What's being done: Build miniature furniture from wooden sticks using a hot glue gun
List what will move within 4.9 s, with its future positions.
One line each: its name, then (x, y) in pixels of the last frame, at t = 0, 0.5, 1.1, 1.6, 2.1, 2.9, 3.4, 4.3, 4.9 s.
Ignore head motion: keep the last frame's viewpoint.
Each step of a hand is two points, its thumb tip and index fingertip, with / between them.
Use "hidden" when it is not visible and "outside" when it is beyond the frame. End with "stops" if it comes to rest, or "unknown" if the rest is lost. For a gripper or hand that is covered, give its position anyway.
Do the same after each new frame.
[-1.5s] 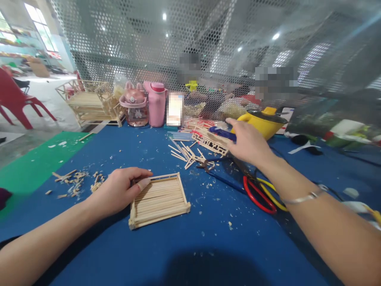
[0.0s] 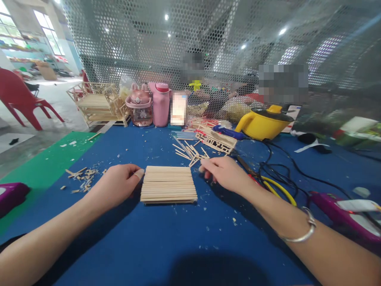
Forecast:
wooden stick furniture platform: (169, 185) (169, 185) (169, 185) (169, 185) (169, 185) (170, 180) (183, 160) (180, 191) (193, 197)
scissors with red and yellow handles: (262, 181) (257, 178) (289, 185) (254, 198) (260, 202) (280, 206) stops
left hand: (146, 169)/(144, 180) (167, 210)/(173, 173) (161, 208)/(165, 171) (191, 213)/(200, 194) (288, 248)/(272, 234) (143, 162)/(148, 168) (137, 154)/(151, 150) (149, 165)/(149, 160) (198, 196)/(185, 207)
right hand: (198, 161)/(203, 175) (267, 196)/(263, 192) (312, 200)/(290, 183) (274, 186)/(260, 179) (300, 168)/(288, 177) (201, 199)/(185, 182) (214, 173)/(206, 164) (207, 189)/(201, 190) (236, 188)/(232, 156)

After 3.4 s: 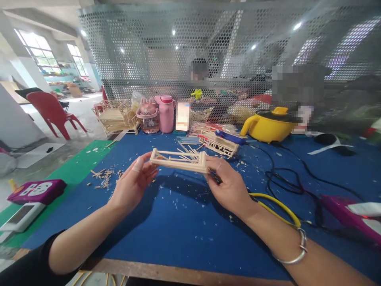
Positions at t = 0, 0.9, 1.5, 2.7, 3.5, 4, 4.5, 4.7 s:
wooden stick furniture platform: (180, 161) (179, 189) (190, 193) (181, 186) (182, 193) (186, 193) (189, 194) (193, 192)
left hand: (142, 156)/(154, 154) (152, 166)/(153, 162) (193, 191)/(183, 203) (204, 199)/(197, 208) (160, 195)/(160, 178) (165, 188)/(162, 184) (168, 196)/(168, 189) (174, 187)/(175, 181)
right hand: (207, 173)/(198, 164) (202, 187)/(196, 187) (227, 186)/(226, 158) (206, 198)/(204, 195) (222, 185)/(220, 181) (216, 191)/(213, 183) (218, 190)/(215, 183) (220, 184)/(219, 177)

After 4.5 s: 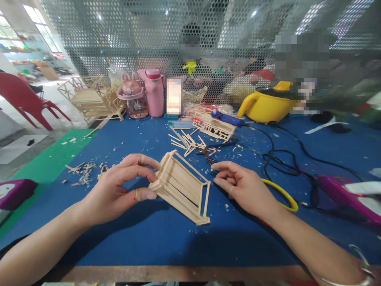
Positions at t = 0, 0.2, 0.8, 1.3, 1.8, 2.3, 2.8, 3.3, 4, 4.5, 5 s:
wooden stick furniture platform: (182, 188) (187, 186) (193, 167) (172, 182) (165, 175) (168, 178) (165, 174) (159, 162) (160, 159) (159, 163) (156, 155)
blue hot glue gun: (227, 119) (227, 119) (227, 119) (227, 119) (227, 119) (227, 119) (227, 119) (227, 117) (227, 109) (238, 138) (229, 176)
left hand: (155, 193)/(156, 184) (162, 183)/(163, 175) (176, 151)/(169, 151) (169, 142)/(155, 154) (172, 148)/(162, 151) (173, 171)/(169, 156) (164, 211)/(160, 174) (152, 182)/(154, 169) (171, 177)/(173, 159) (162, 193)/(160, 153) (153, 168)/(160, 158)
right hand: (214, 178)/(211, 170) (217, 172)/(216, 164) (219, 211)/(210, 194) (203, 211)/(196, 204) (186, 210)/(177, 202) (230, 134)/(226, 131) (245, 113)/(248, 109) (223, 123)/(232, 105) (217, 113)/(224, 108) (224, 152)/(217, 143) (217, 188)/(208, 166)

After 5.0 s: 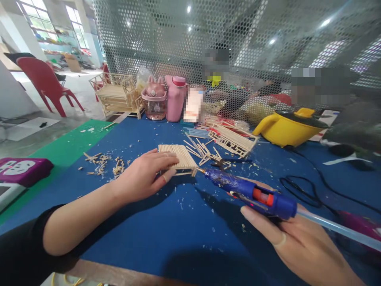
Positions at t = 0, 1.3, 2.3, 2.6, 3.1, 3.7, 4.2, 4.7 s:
wooden stick furniture platform: (177, 160) (180, 156) (177, 146) (175, 144) (178, 146) (177, 150) (180, 178) (178, 178)
blue hot glue gun: (253, 195) (248, 164) (213, 126) (205, 123) (207, 124) (206, 128) (264, 125) (223, 149)
left hand: (174, 171)/(181, 163) (172, 156)/(177, 150) (175, 136)/(176, 142) (162, 150)/(173, 138) (162, 155)/(178, 143) (179, 157)/(185, 144) (170, 158)/(185, 158) (169, 158)/(184, 158)
right hand: (243, 206)/(232, 181) (236, 178)/(235, 187) (209, 126)/(203, 127) (202, 124)/(198, 126) (206, 124)/(202, 129) (206, 128)/(200, 133) (249, 138)/(260, 167) (219, 162)/(212, 154)

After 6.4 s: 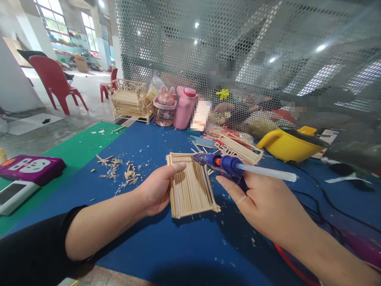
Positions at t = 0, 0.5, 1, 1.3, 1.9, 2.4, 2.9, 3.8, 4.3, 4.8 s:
wooden stick furniture platform: (192, 186) (184, 168) (178, 162) (188, 185) (185, 185) (185, 185) (185, 185) (196, 183) (202, 192) (197, 187)
blue hot glue gun: (223, 165) (254, 184) (305, 186) (307, 167) (267, 144) (257, 148) stops
scissors with red and yellow handles: (280, 249) (280, 249) (280, 249) (280, 249) (280, 249) (280, 249) (280, 249) (312, 249) (291, 235) (300, 237)
left hand: (186, 165)/(196, 165) (187, 162)/(191, 152) (182, 156)/(184, 142) (190, 204)/(203, 177) (175, 170)/(180, 155) (167, 155)/(162, 151) (173, 174)/(172, 165) (205, 175)/(185, 156) (194, 211)/(214, 176) (187, 156)/(181, 148)
right hand: (221, 175)/(218, 162) (245, 199)/(233, 176) (276, 194)/(264, 192) (288, 174)/(287, 199) (273, 148)/(265, 139) (272, 147)/(262, 136) (207, 180)/(199, 177) (246, 203)/(254, 200) (259, 214)/(266, 213) (284, 228)/(274, 215)

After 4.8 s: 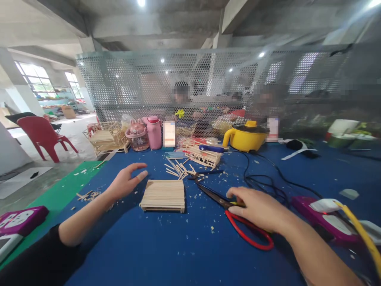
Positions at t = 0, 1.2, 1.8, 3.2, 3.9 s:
wooden stick furniture platform: (164, 195) (164, 195) (163, 188) (158, 186) (157, 186)
scissors with red and yellow handles: (233, 210) (235, 201) (235, 201) hidden hidden
left hand: (147, 172)/(147, 166) (148, 187)/(149, 182) (157, 200)/(160, 199) (144, 182)/(151, 178) (145, 180)/(152, 179)
right hand: (234, 208)/(229, 200) (180, 205)/(176, 190) (180, 202)/(177, 187) unknown

